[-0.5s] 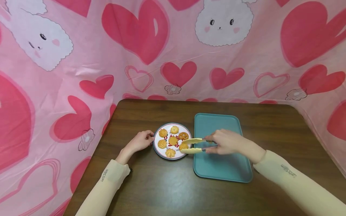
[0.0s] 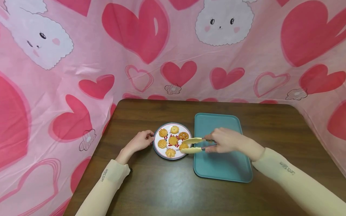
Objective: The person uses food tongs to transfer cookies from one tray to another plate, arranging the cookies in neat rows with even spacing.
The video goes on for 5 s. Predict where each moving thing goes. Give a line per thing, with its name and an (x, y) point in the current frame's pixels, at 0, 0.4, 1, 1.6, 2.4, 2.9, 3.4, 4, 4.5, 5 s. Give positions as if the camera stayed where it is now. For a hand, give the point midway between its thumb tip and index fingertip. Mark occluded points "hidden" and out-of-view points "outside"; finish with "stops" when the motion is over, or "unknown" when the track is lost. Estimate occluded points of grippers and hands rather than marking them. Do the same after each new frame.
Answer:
yellow-tipped metal food tongs: (205, 145) (205, 144) (205, 144) (211, 133) (239, 121) (254, 128) (261, 135) stops
right hand: (205, 148) (205, 148) (206, 146) (213, 136) (241, 123) (257, 130) (266, 138) (267, 140) (266, 143) (267, 143)

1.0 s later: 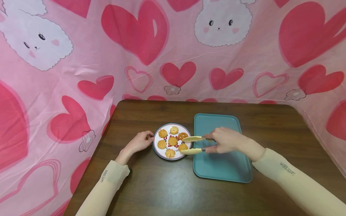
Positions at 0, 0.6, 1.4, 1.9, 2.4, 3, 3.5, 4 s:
yellow-tipped metal food tongs: (204, 145) (210, 134) (238, 122) (253, 128) (260, 135) stops
right hand: (205, 146) (212, 136) (240, 123) (256, 130) (265, 138) (266, 140) (265, 143) (266, 144)

